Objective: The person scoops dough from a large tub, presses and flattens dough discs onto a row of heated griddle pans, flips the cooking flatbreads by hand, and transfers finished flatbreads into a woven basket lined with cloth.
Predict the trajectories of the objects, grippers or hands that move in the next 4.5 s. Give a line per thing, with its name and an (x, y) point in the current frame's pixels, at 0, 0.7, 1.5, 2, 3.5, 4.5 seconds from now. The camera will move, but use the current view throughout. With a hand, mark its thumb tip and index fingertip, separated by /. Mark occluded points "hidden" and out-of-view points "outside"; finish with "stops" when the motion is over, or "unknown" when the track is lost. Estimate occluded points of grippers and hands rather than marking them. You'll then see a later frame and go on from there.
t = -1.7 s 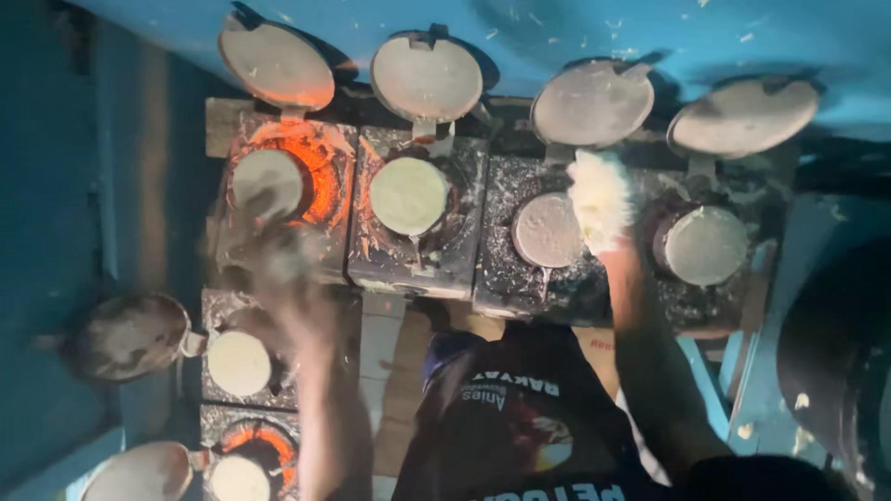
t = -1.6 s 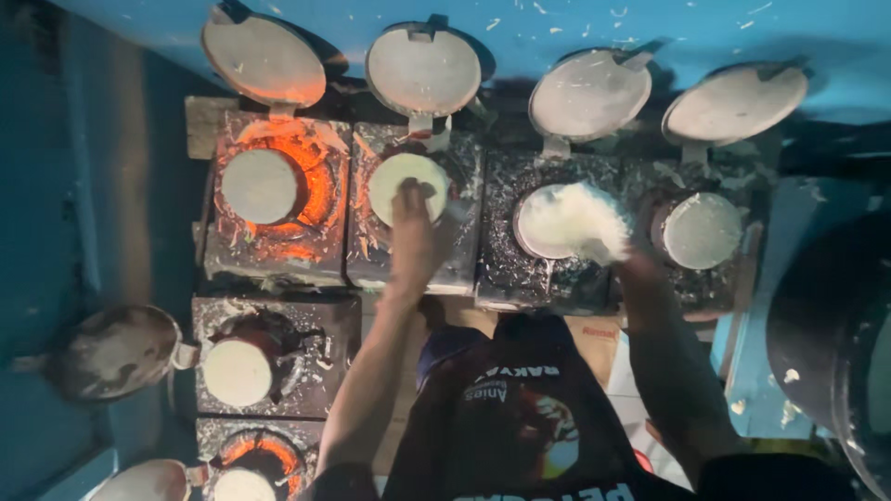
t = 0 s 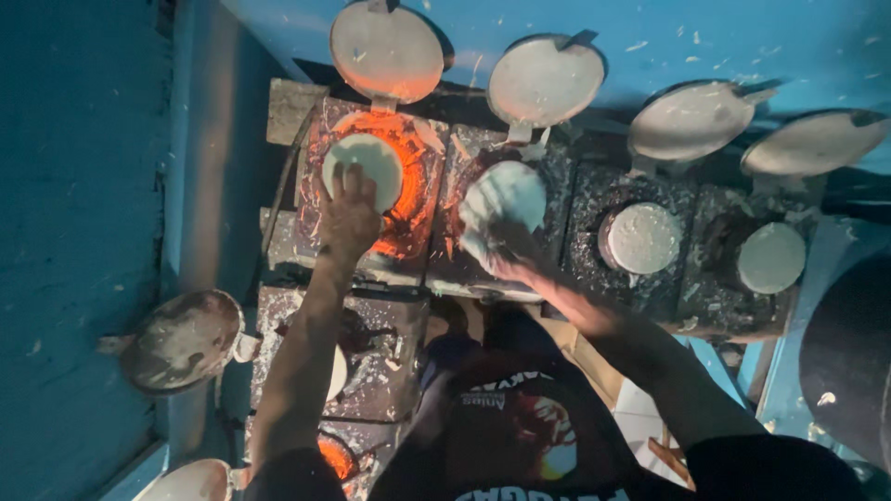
sticky white dough lump: (501, 205) (513, 183) (585, 156) (410, 155) (604, 212) (380, 162)
stack of thin pale flatbreads: (362, 170) (372, 170) (374, 159) (293, 354) (329, 360) (321, 360)
left hand: (376, 208)/(369, 177) (417, 194)/(383, 177) (375, 160)/(324, 143) (311, 361)/(297, 343) (397, 178)/(371, 165) (347, 393)/(339, 371)
right hand: (481, 238)/(471, 222) (495, 199)/(493, 183) (620, 119)/(600, 122) (397, 119)/(381, 140) (586, 213)/(555, 213) (385, 164)/(384, 148)

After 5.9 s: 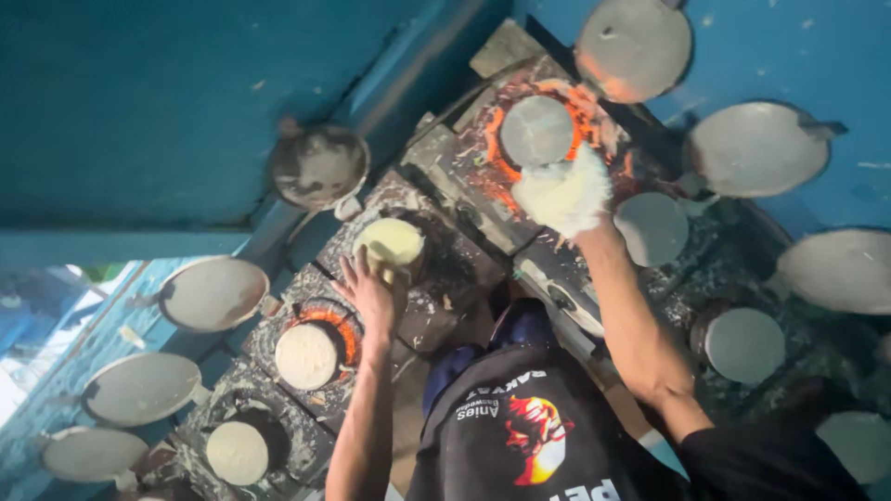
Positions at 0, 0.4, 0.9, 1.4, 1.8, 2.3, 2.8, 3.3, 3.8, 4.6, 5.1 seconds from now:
sticky white dough lump: (565, 192) (412, 234) (387, 244) (403, 226) (412, 226) (430, 207) (437, 258) (304, 333) (297, 345) (306, 360) (333, 357)
stack of thin pale flatbreads: (388, 245) (248, 314) (278, 369) (278, 366) (291, 363) (293, 362) (230, 381) (180, 493) outside (195, 487) (190, 483)
left hand: (400, 276)/(382, 260) (277, 345)/(267, 328) (326, 381)/(314, 366) (331, 360)/(317, 355) (344, 375)/(323, 360) (345, 380)/(323, 364) (257, 375)/(246, 366) (249, 471)/(237, 461) (263, 488)/(245, 468) (271, 456)/(255, 444) (267, 443)/(250, 445)
right hand: (575, 150)/(562, 158) (399, 246)/(397, 242) (383, 252)/(374, 232) (400, 231)/(397, 211) (394, 238)/(395, 219) (416, 191)/(418, 188) (432, 222)/(412, 236) (301, 343)/(296, 327) (292, 357)/(275, 336) (294, 357)/(295, 334) (328, 329)/(317, 333)

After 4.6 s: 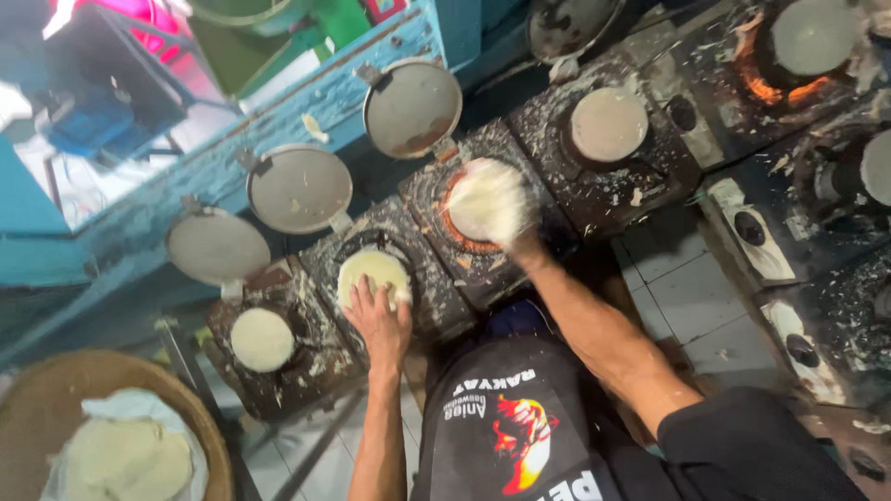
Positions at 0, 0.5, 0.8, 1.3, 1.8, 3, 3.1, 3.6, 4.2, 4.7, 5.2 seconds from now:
sticky white dough lump: (490, 202) (532, 201) (512, 232) (428, 332) (459, 321) (471, 344) (462, 333) (389, 298) (389, 267) (363, 284) (429, 286)
stack of thin pale flatbreads: (373, 281) (363, 278) (222, 317) (206, 365) (206, 383) (206, 383) (206, 383) (229, 356) (237, 353) (247, 347) (252, 346)
thin round flatbread: (374, 284) (374, 284) (374, 284) (374, 284) (374, 286) (230, 287) (215, 312) hidden hidden hidden hidden
left hand: (404, 300)/(389, 284) (397, 288)/(378, 285) (236, 319)/(224, 302) (287, 365)/(270, 352) (406, 322)/(384, 293) (220, 325)/(213, 314) (228, 344)/(220, 326) (275, 372)/(264, 354) (298, 368)/(278, 350) stops
right hand: (483, 192)/(486, 171) (542, 166)/(523, 171) (508, 203)/(500, 202) (423, 313)/(399, 319) (485, 290)/(449, 284) (489, 310)/(453, 304) (469, 306)/(448, 298) (373, 295)/(364, 288) (382, 286)/(395, 277) (355, 295)/(344, 283) (428, 262)/(416, 260)

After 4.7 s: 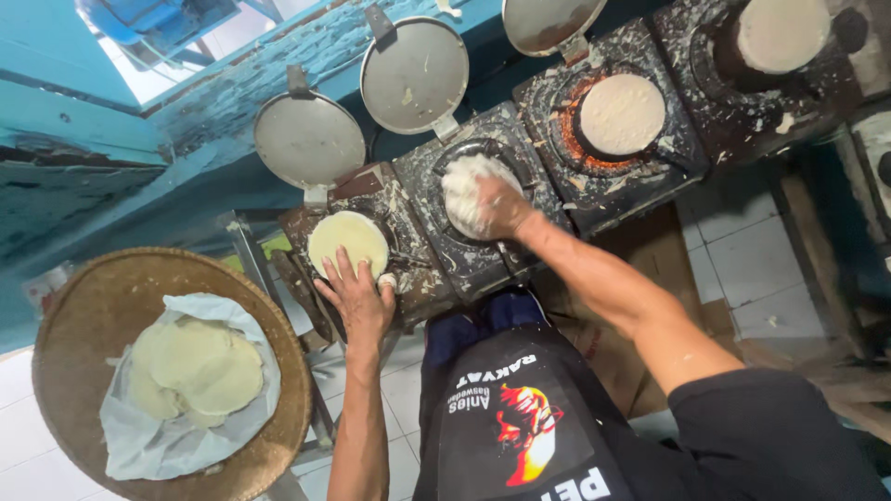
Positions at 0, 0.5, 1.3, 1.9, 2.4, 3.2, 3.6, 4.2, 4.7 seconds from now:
sticky white dough lump: (471, 193) (551, 198) (542, 256) (441, 291) (444, 298) (421, 306) (349, 229) (351, 248) (307, 264)
stack of thin pale flatbreads: (348, 248) (353, 248) (287, 260) (93, 453) (167, 426) (152, 435) (163, 429) (166, 436) (166, 436)
left hand: (386, 284)/(364, 261) (389, 282)/(366, 258) (298, 264)/(299, 251) (101, 458)/(107, 438) (174, 419)/(156, 406) (220, 385)/(181, 395) (243, 409)/(208, 405) (314, 370)/(305, 356) (322, 382)/(319, 364)
right hand: (459, 205)/(451, 190) (559, 169)/(537, 170) (555, 213)/(520, 219) (450, 249)/(414, 263) (450, 258)/(422, 272) (430, 269)/(399, 262) (335, 245)/(327, 225) (328, 272)/(324, 239) (306, 282)/(288, 272)

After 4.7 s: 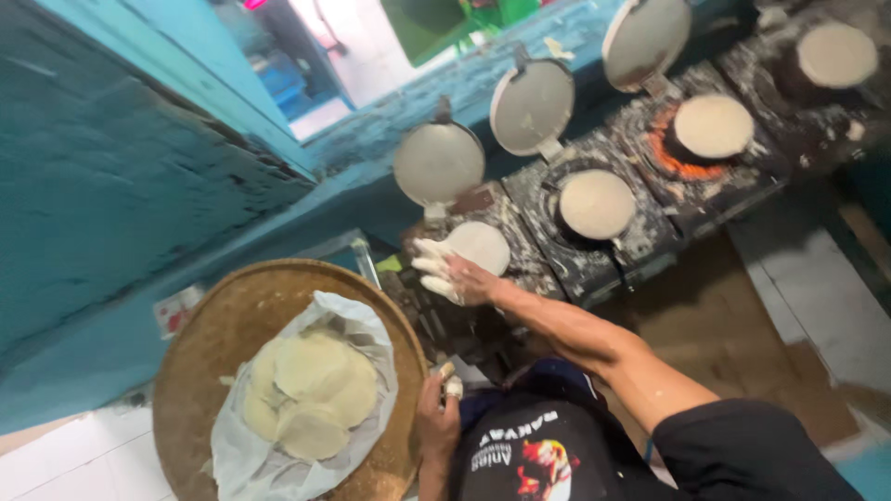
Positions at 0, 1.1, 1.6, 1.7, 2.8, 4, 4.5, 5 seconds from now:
sticky white dough lump: (439, 267) (738, 351) outside outside outside outside outside outside
left hand: (450, 387)/(446, 369) (546, 405)/(554, 384) outside outside outside outside outside outside
right hand: (435, 286)/(422, 274) (745, 316)/(710, 315) outside outside outside outside outside outside

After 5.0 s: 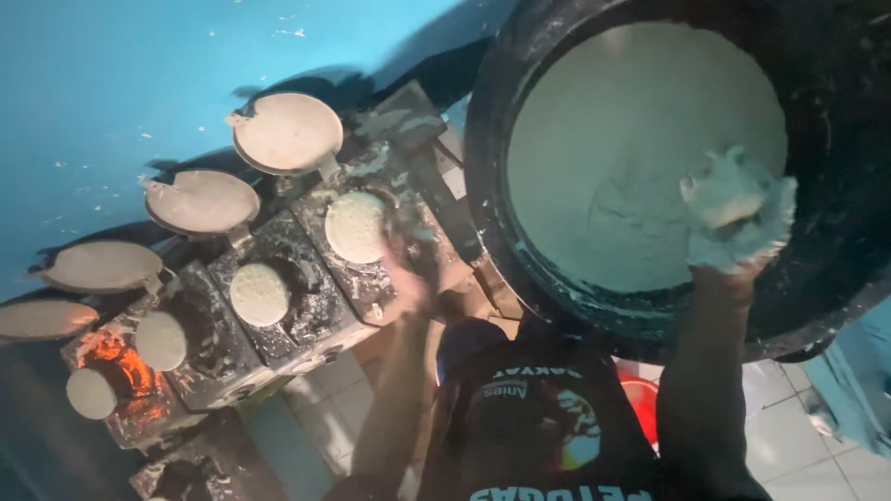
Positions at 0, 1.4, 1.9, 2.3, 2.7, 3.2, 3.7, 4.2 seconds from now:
sticky white dough lump: (737, 212) (561, 329) (588, 327) (597, 351) (614, 345) (635, 355) (656, 335) (594, 322)
left hand: (409, 239)/(396, 212) (331, 197)/(329, 191) (383, 177)/(399, 170) (388, 184)/(388, 178) (415, 200)/(407, 194) (392, 170)/(397, 148) (324, 223)/(318, 211) (369, 233)/(364, 223)
right hand: (802, 201)/(757, 184) (584, 325)/(554, 280) (637, 329)/(595, 286) (624, 349)/(595, 305) (652, 352)/(624, 304) (697, 366)/(669, 305) (695, 350)/(665, 289) (644, 304)/(609, 252)

